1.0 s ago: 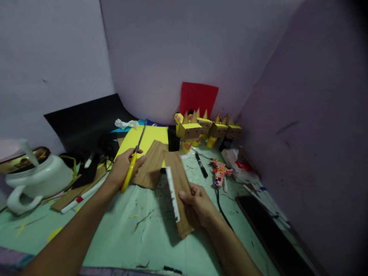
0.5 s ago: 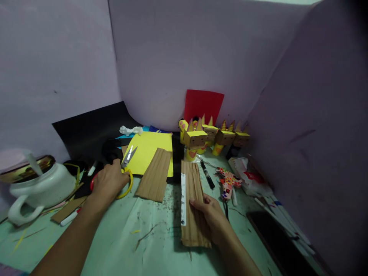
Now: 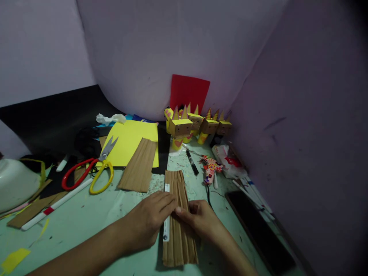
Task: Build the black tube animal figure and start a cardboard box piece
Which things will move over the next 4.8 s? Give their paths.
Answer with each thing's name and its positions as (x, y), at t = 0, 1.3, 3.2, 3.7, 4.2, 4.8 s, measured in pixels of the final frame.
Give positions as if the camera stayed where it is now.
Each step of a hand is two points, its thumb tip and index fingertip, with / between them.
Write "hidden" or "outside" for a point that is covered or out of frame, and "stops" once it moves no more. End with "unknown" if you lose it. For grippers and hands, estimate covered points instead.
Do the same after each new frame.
cardboard strip with white label: (177, 217) (177, 218) (178, 205) (177, 208) (177, 212) (175, 209)
left hand: (157, 223)/(181, 207) (165, 241)/(172, 230) (170, 212)/(169, 224) (174, 214)/(169, 228) (172, 232)/(168, 234) (160, 204)/(169, 206)
right hand: (177, 207)/(180, 219) (185, 240)/(176, 226) unknown

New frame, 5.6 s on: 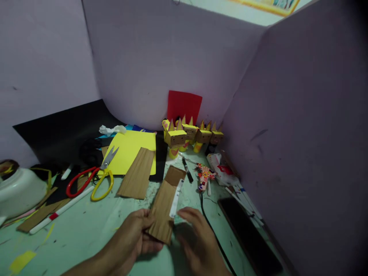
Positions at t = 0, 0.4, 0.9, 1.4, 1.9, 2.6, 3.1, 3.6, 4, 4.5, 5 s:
cardboard strip with white label: (168, 203) (175, 220) (177, 222) (177, 221) (178, 219) (178, 210) (177, 206) stops
left hand: (161, 211)/(162, 212) (150, 248)/(164, 229) (158, 238)/(174, 234) (157, 234)/(174, 229) (161, 231)/(175, 232) (169, 217)/(165, 226) (170, 221)/(161, 227) (156, 226)/(164, 227) (159, 226)/(160, 230) (163, 223)/(163, 227) (163, 225)/(161, 230)
right hand: (187, 231)/(182, 214) (183, 248)/(172, 238) (190, 257)/(175, 228) (180, 244)/(176, 227) (184, 240)/(177, 227) (184, 224)/(183, 232) (181, 228)/(185, 234) (187, 232)/(185, 234) (186, 231)/(185, 230) (184, 225)/(184, 228) (183, 231)/(182, 229)

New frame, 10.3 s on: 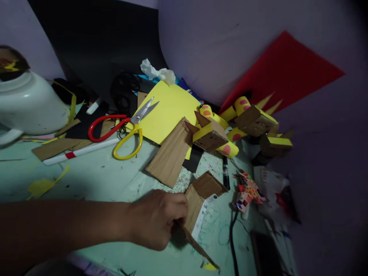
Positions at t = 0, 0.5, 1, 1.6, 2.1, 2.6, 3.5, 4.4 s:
cardboard strip with white label: (194, 211) (200, 214) (201, 214) (199, 205) stops
yellow tube animal figure with cardboard head and pink heart: (214, 139) (214, 139) (214, 139) (214, 139) (214, 139) (216, 137) (241, 118) (231, 114)
left hand: (167, 226)/(179, 230) (171, 222)/(181, 232) (172, 223)/(177, 233) (182, 222)/(174, 222) (180, 218)/(174, 219) (173, 222)/(171, 218) (175, 221)/(175, 220) (173, 220)/(176, 220)

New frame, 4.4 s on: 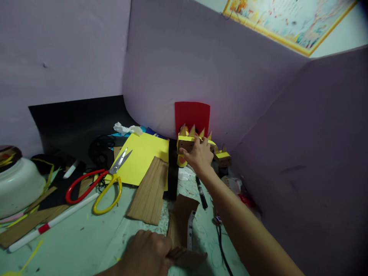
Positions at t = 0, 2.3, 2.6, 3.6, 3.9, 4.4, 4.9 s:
cardboard strip with white label: (183, 232) hidden (182, 232) (185, 229) (184, 230) (187, 230) (176, 266)
yellow tube animal figure with cardboard head and pink heart: (187, 147) (166, 147) stops
right hand: (182, 149)/(195, 137) (229, 156)/(240, 154) (233, 157)/(244, 152) (189, 257)/(189, 248) (188, 254)/(189, 251) (200, 275)/(193, 270) (195, 241)/(195, 225)

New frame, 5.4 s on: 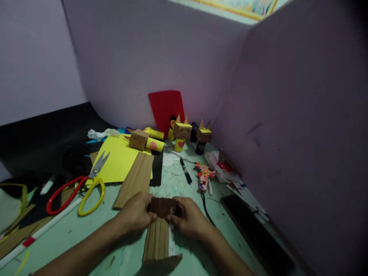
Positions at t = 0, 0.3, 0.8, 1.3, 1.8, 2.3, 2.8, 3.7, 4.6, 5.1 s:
cardboard strip with white label: (161, 234) (163, 243) (163, 239) (162, 241) (162, 244) (165, 248) (164, 247) (169, 238) (168, 243) (165, 241)
left hand: (153, 218)/(156, 217) (154, 225)/(151, 228) (146, 223)/(152, 225) (152, 246)/(165, 208) (158, 252)/(167, 224) (158, 258)/(168, 226) (153, 251)/(163, 223) (163, 239)/(169, 220) (161, 237)/(170, 222) (160, 245)/(164, 213)
right hand: (171, 220)/(169, 218) (175, 224)/(171, 226) (177, 240)/(175, 203) (154, 259)/(166, 213) (160, 247)/(168, 234) (168, 263)/(166, 230) (171, 270)/(167, 229) (170, 238)/(171, 226) (176, 242)/(172, 224) (175, 247)/(173, 228)

